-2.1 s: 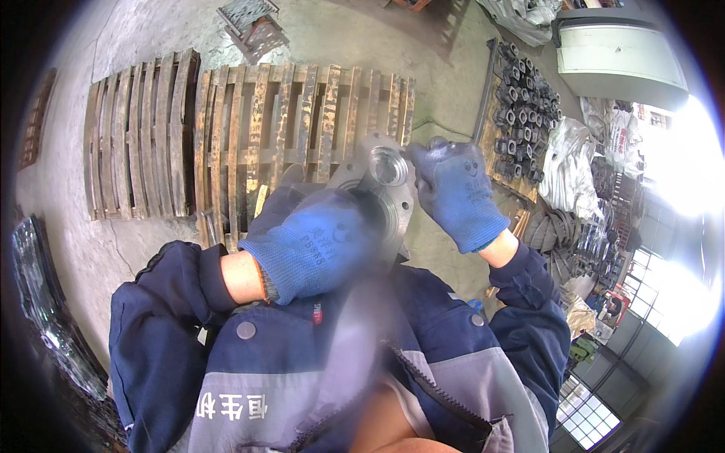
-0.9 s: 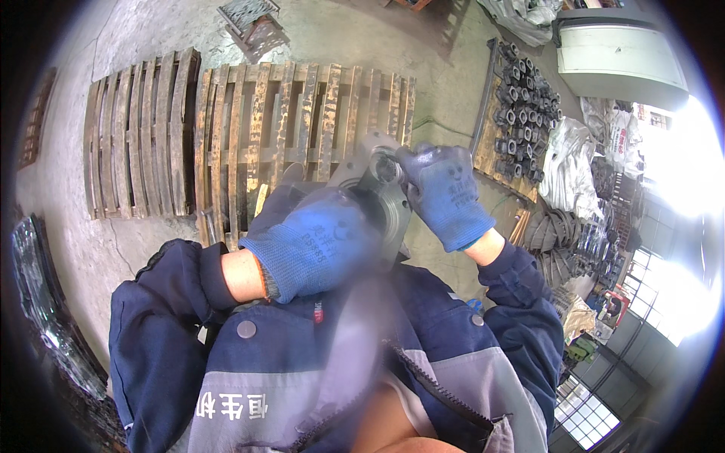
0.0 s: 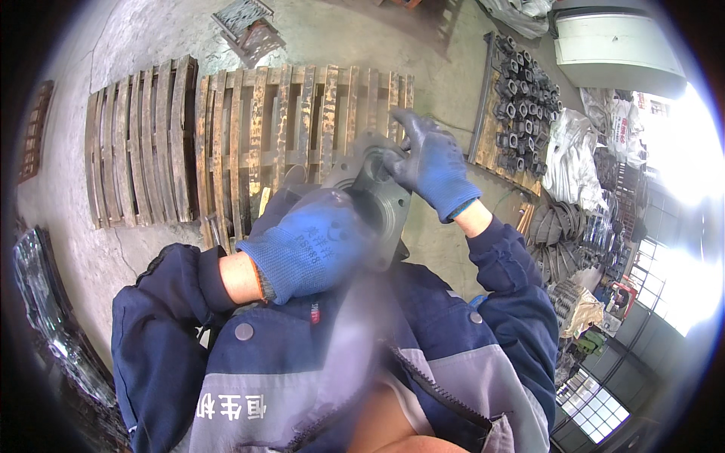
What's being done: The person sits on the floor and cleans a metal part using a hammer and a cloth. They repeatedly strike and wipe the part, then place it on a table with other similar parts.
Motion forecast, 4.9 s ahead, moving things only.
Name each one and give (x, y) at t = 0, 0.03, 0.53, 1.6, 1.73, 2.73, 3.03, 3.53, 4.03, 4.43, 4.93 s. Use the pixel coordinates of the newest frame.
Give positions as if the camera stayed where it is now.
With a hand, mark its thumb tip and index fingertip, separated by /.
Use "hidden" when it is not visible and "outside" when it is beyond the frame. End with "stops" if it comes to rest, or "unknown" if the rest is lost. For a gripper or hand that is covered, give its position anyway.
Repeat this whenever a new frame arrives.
gray cast metal housing with two bores: (374, 197) (374, 197) (375, 192) (365, 176) (364, 171) (248, 102) (252, 49) outside outside outside outside
small flat metal scraper: hidden hidden hidden hidden hidden (433, 213) (436, 126) (446, 34) outside outside outside
left hand: (343, 267)/(357, 248) (342, 267)/(356, 248) (340, 263)/(354, 242) (324, 242)/(350, 217) (321, 238)/(348, 212) (239, 101)/(237, 93) (250, 51)/(248, 46) outside outside outside outside
right hand: (388, 151)/(398, 109) (388, 151)/(397, 111) (389, 150)/(400, 111) (378, 124)/(396, 110) (394, 115)/(403, 103) (430, 205)/(419, 205) (432, 121)/(412, 124) outside outside outside outside

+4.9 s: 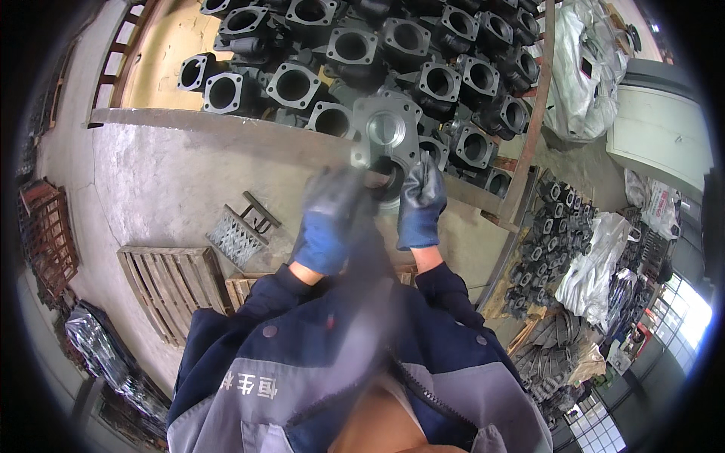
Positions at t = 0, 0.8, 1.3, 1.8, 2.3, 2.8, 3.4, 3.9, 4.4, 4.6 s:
gray cast metal housing with two bores: (384, 149) (397, 154) (409, 151) (390, 159) (377, 156) (376, 154) (371, 151) (367, 152) (362, 148) (360, 147)
small flat metal scraper: (425, 163) (438, 161) (445, 169) (431, 166) (416, 167) (425, 157) hidden hidden hidden hidden
left hand: (364, 195)/(364, 167) (393, 154)/(365, 124) (404, 152)/(378, 120) (390, 162)/(369, 125) (357, 129)/(350, 111) (350, 143)/(351, 142) (350, 137)/(357, 142) (352, 137)/(354, 144) (346, 137)/(350, 142) (345, 138)/(349, 143)
right hand: (417, 168)/(426, 153) (435, 170)/(441, 154) (437, 178)/(442, 158) (424, 177)/(433, 159) (412, 170)/(418, 152) (414, 156)/(423, 144) (387, 151)/(382, 133) (386, 151)/(379, 136) (375, 152)/(375, 128) (376, 149)/(379, 129)

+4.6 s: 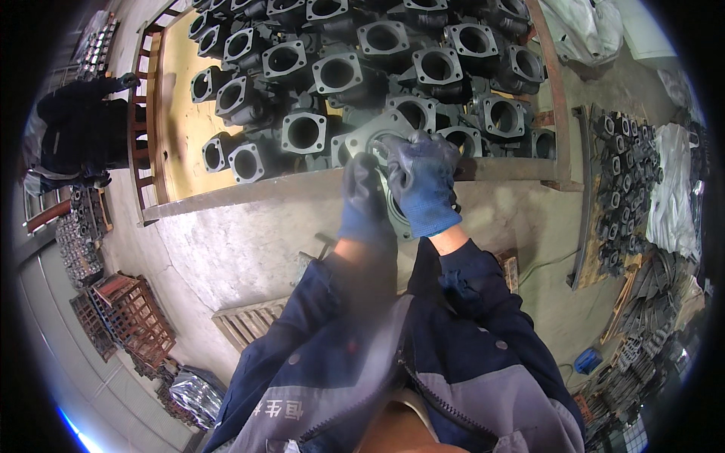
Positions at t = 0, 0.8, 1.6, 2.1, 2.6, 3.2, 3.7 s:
gray cast metal housing with two bores: (385, 166) (386, 169) (392, 170) (393, 168) (401, 171) (390, 161) (357, 166)
small flat metal scraper: hidden hidden hidden hidden (451, 148) (514, 168) (479, 152)
left hand: (367, 164)/(374, 166) (370, 166)/(375, 166) (367, 161)/(375, 165) (371, 163)/(378, 165) (382, 178)/(364, 162) (425, 208)/(415, 198) (390, 195)/(374, 187)
right hand: (397, 165)/(390, 145) (401, 165)/(394, 150) (409, 168)/(399, 142) (399, 163)/(392, 152) (463, 161)/(458, 144) (499, 184)/(489, 174) (466, 166)/(455, 162)

